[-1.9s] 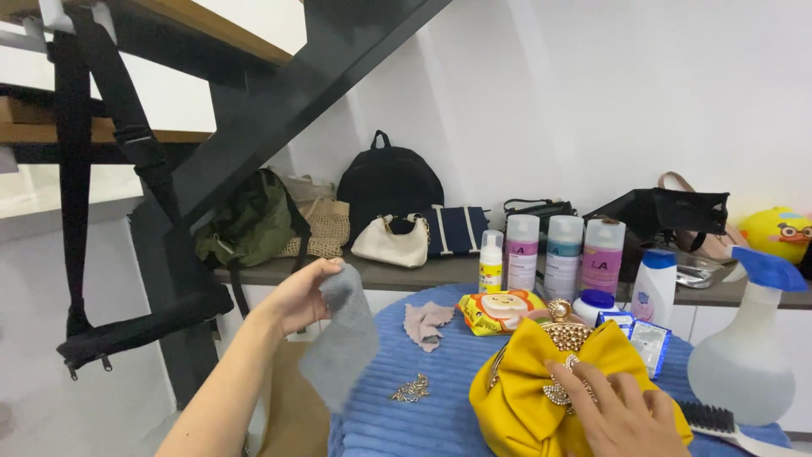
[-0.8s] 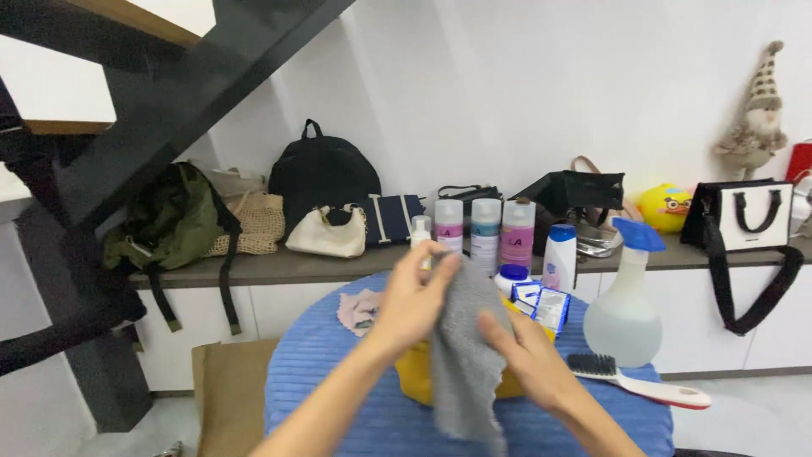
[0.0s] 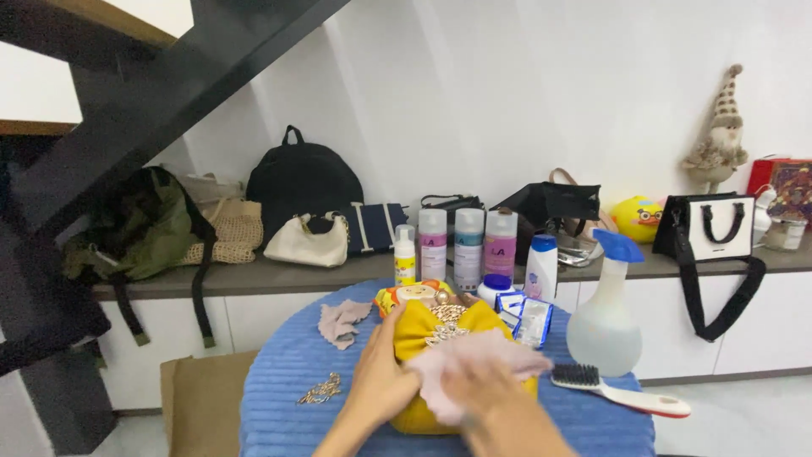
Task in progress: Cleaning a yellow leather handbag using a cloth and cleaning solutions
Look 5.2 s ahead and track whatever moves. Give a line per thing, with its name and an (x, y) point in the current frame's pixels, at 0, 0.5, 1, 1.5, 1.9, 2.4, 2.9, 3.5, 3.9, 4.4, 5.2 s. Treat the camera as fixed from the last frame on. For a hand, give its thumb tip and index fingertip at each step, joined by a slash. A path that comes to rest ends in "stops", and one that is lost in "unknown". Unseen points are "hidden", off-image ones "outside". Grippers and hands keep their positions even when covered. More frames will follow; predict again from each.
yellow leather handbag with jeweled bow: (438, 349) (456, 381) (451, 385) (445, 389) (458, 393) (456, 400) (456, 398) (450, 396) (450, 395) (450, 394) (457, 400)
gray and pink cleaning cloth: (472, 366) (482, 408) (530, 436) (494, 335) (534, 422) (471, 330) (485, 322) (495, 387) (490, 408) (504, 420) (533, 394)
left hand: (433, 370)/(399, 308) (433, 332)/(440, 342) (420, 336)/(426, 350) (425, 339)/(430, 355) (428, 347)/(429, 361) (424, 352)/(431, 355) (428, 352)/(431, 358) (426, 352)/(433, 357) (421, 350)/(431, 353) (422, 350)/(429, 353) (422, 347)/(433, 363)
right hand: (476, 410)/(459, 370) outside/(457, 420) outside (471, 386)/(469, 330) (564, 442)/outside (482, 354)/(473, 310) (479, 347)/(478, 327) (502, 417)/(499, 367) (487, 431)/(475, 394) (520, 437)/(487, 423) (527, 430)/(505, 402)

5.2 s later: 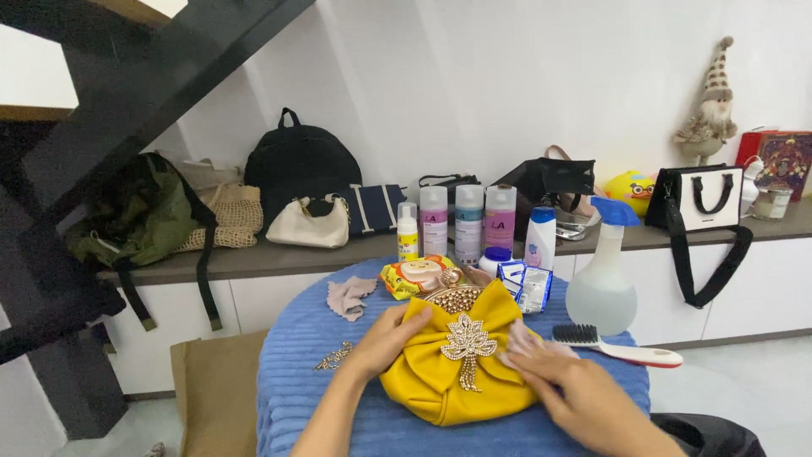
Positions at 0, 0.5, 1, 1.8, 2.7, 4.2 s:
yellow leather handbag with jeweled bow: (462, 350) (479, 344) (443, 346) (467, 349) (472, 342) (458, 351)
gray and pink cleaning cloth: (530, 345) (407, 319) (453, 314) (467, 395) (414, 289) (330, 362)
left hand: (426, 309)/(436, 324) (392, 296)/(418, 301) (408, 292)/(430, 314) (416, 300)/(426, 329) (394, 292)/(397, 268) (326, 356)/(328, 358)
right hand: (526, 377)/(505, 354) (397, 393)/(391, 343) (465, 347)/(453, 331) (475, 400)/(451, 386) (501, 297)/(504, 298) (504, 325)/(497, 310)

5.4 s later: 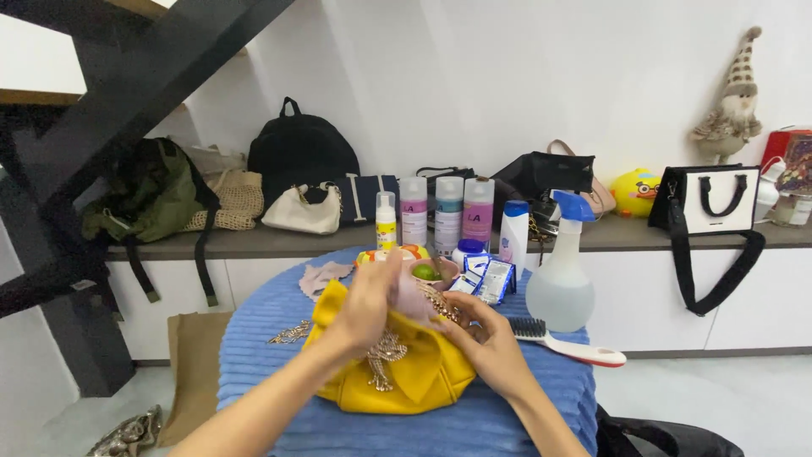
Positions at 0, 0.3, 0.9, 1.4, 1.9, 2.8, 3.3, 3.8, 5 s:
yellow leather handbag with jeweled bow: (393, 353) (395, 357) (372, 338) (368, 336) (383, 327) (372, 327) (369, 332) (386, 341) (395, 358)
gray and pink cleaning cloth: (409, 289) (470, 264) (442, 354) (447, 341) (423, 367) (446, 284) (388, 334) (321, 392) (344, 322)
left hand: (396, 268)/(413, 298) (447, 254)/(458, 261) (452, 398)/(444, 372) (435, 350)/(431, 347) (413, 378)/(409, 370) (440, 334)/(432, 334) (417, 373)/(408, 368) (300, 382)/(311, 376) (343, 343)/(356, 320)
right hand: (443, 329)/(439, 300) (456, 323)/(446, 309) (467, 306)/(448, 313) (457, 310)/(445, 314) (447, 328)/(442, 306) (460, 312)/(444, 306) (448, 331)/(443, 315) (450, 333)/(443, 317) (406, 318)/(407, 316)

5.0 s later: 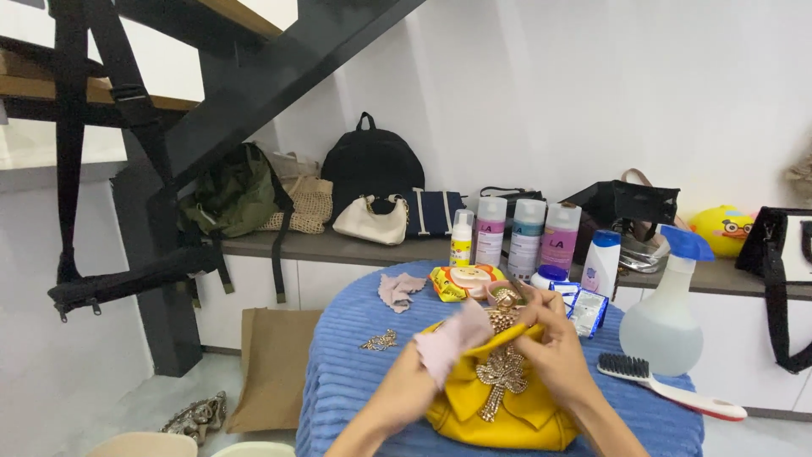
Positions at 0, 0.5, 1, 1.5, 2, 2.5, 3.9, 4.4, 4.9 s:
yellow leather handbag with jeweled bow: (501, 383) (496, 370) (508, 388) (496, 380) (503, 398) (492, 391) (501, 390) (491, 397) (499, 391)
gray and pink cleaning cloth: (453, 339) (498, 441) (488, 340) (441, 418) (447, 355) (363, 315) (466, 326) hidden hidden
left hand: (455, 361)/(463, 338) (458, 435)/(477, 416) (479, 414)/(485, 399) (419, 430)/(436, 426) (455, 404)/(455, 392) (360, 290)/(367, 289) (475, 340)/(468, 321) (447, 364)/(461, 325) (474, 326)/(468, 316)
right hand: (514, 343)/(517, 341) (538, 342)/(533, 322) (540, 342)/(533, 329) (542, 347)/(538, 330) (538, 375)/(530, 358) (545, 364)/(531, 356) (521, 391)/(534, 344) (520, 396)/(527, 345) (519, 391)/(532, 328)

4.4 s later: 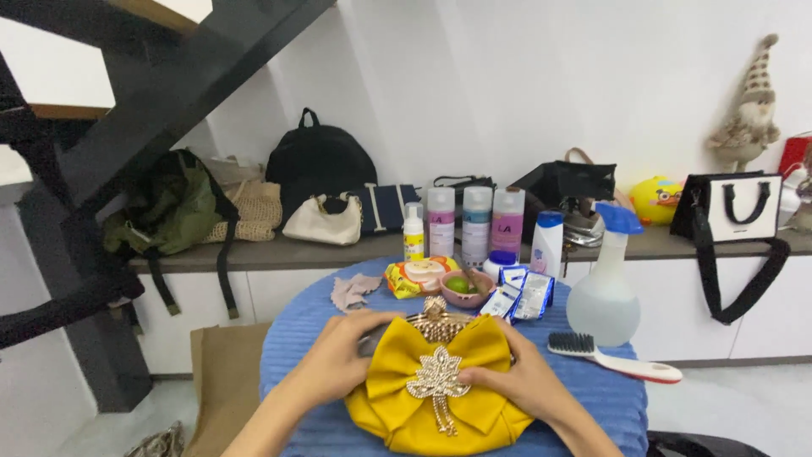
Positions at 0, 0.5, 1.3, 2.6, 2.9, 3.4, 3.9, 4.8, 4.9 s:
yellow leather handbag with jeweled bow: (438, 381) (445, 374) (419, 377) (433, 368) (427, 371) (419, 366) (412, 365) stops
gray and pink cleaning cloth: hidden hidden (474, 349) (581, 276) (438, 297) (470, 316) (475, 314) stops
left hand: (390, 356)/(402, 316) (417, 315)/(412, 306) (477, 329)/(493, 295) (438, 377)/(444, 372) (429, 382)/(431, 373) (426, 379)/(422, 374) stops
right hand: (462, 377)/(470, 326) (462, 372)/(473, 310) (483, 362)/(490, 322) (576, 294)/(590, 281) (442, 325)/(441, 329) (452, 326)/(458, 304) (460, 336)/(468, 314) (482, 345)/(468, 323) (490, 347)/(473, 316)

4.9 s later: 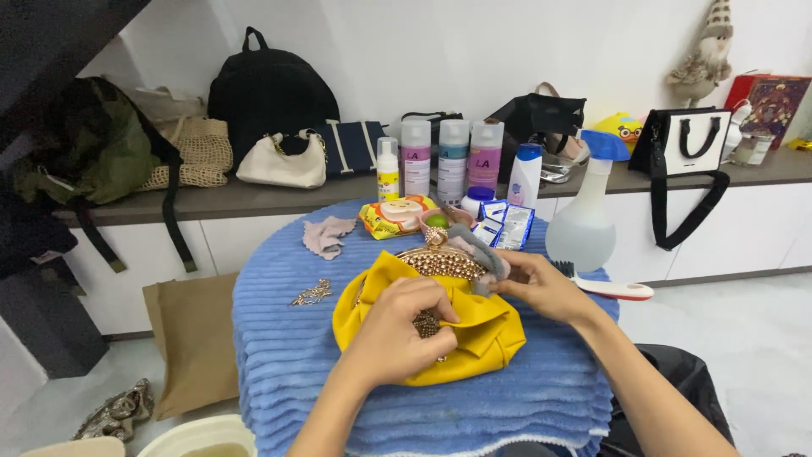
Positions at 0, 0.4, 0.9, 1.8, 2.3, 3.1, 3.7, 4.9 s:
yellow leather handbag with jeweled bow: (430, 317) (433, 317) (433, 316) (434, 323) (437, 326) (439, 330) (451, 318) (422, 316)
gray and pink cleaning cloth: (481, 258) (499, 258) (490, 266) (450, 249) (423, 231) (446, 238) (507, 259) (421, 233)
left hand: (448, 335)/(446, 327) (443, 333)/(443, 325) (447, 330)/(444, 324) (445, 332)/(443, 328) (444, 332)/(443, 328) (445, 338)/(443, 335) (423, 274)/(376, 243) (393, 296)/(408, 280)
right hand: (495, 292)/(476, 262) (509, 288)/(493, 249) (483, 284)/(473, 253) (441, 249)/(450, 263) (409, 255)/(412, 231) (452, 200)/(437, 220) (490, 277)/(479, 265) (416, 223)/(418, 217)

